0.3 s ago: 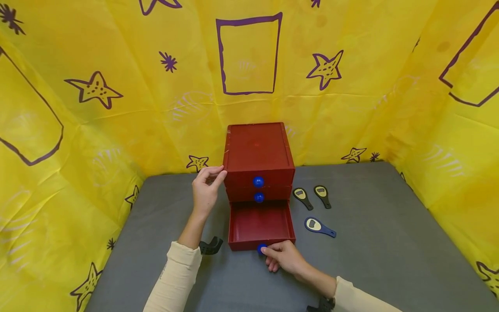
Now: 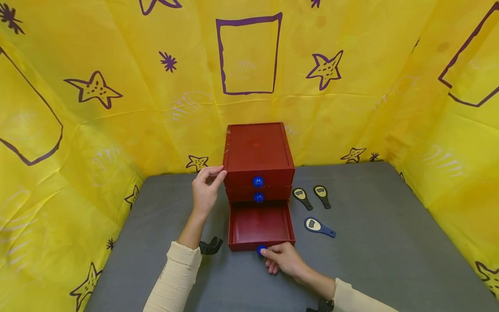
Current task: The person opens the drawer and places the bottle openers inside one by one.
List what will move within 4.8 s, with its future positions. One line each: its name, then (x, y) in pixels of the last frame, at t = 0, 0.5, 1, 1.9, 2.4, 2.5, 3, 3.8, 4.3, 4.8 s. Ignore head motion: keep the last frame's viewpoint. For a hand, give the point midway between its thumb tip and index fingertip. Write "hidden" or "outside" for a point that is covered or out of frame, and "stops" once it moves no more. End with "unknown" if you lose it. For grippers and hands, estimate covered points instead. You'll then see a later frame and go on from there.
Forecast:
blue bottle opener: (319, 227) (319, 227) (319, 227) (317, 227) (317, 227) (317, 228) (316, 226) (306, 218) (281, 217) (261, 220)
right hand: (257, 257) (257, 258) (281, 248) (323, 229) (322, 233) (322, 233) (320, 234) (310, 225) (285, 224) (263, 225)

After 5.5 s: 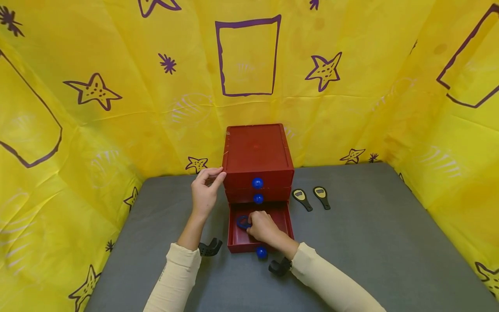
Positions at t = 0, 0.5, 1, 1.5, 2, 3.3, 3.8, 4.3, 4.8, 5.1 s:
black bottle opener: (302, 199) (302, 199) (302, 199) (302, 199) (302, 199) (302, 199) (303, 197) (304, 189) (306, 193) (299, 207)
right hand: (244, 230) (246, 225) (261, 219) (286, 207) (299, 199) (304, 207) (304, 203) (307, 196) (310, 200) (303, 215)

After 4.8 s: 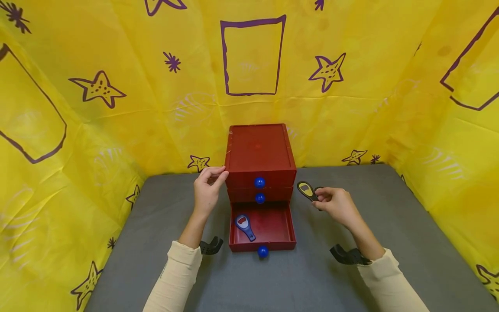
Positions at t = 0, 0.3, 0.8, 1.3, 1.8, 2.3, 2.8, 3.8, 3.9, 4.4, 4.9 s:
black bottle opener: (309, 193) (302, 207) (277, 216) (264, 221) (263, 226) stops
right hand: (312, 200) (305, 215) (279, 222) (267, 227) (263, 229) (278, 213) (298, 199) (321, 196) (323, 198) (326, 204) (327, 205)

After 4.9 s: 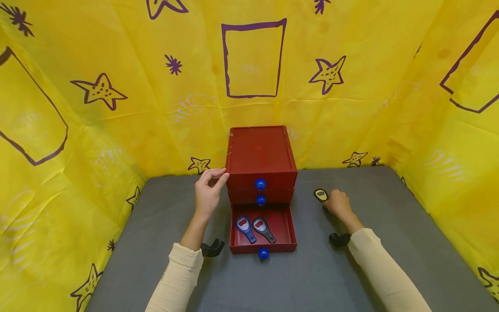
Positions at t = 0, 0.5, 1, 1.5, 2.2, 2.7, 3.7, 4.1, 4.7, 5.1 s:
black bottle opener: (324, 198) (319, 199) (313, 206) (301, 218) (282, 219) (278, 220) (279, 225) stops
right hand: (327, 207) (323, 207) (316, 214) (305, 226) (286, 226) (281, 226) (276, 226) (277, 226) (269, 238) (266, 255)

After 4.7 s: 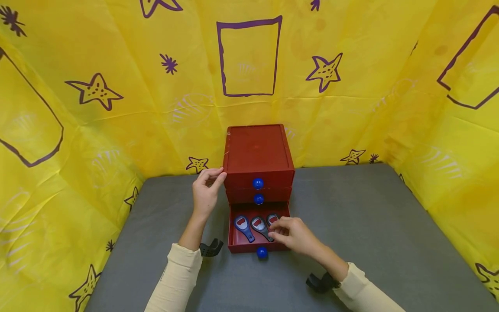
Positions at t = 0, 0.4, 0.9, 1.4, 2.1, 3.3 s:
red drawer with blue knob: (261, 230) (261, 230) (261, 230) (261, 230) (259, 221) (259, 208)
right hand: (267, 237) (264, 254) (266, 269) (262, 264) (256, 248) (255, 218)

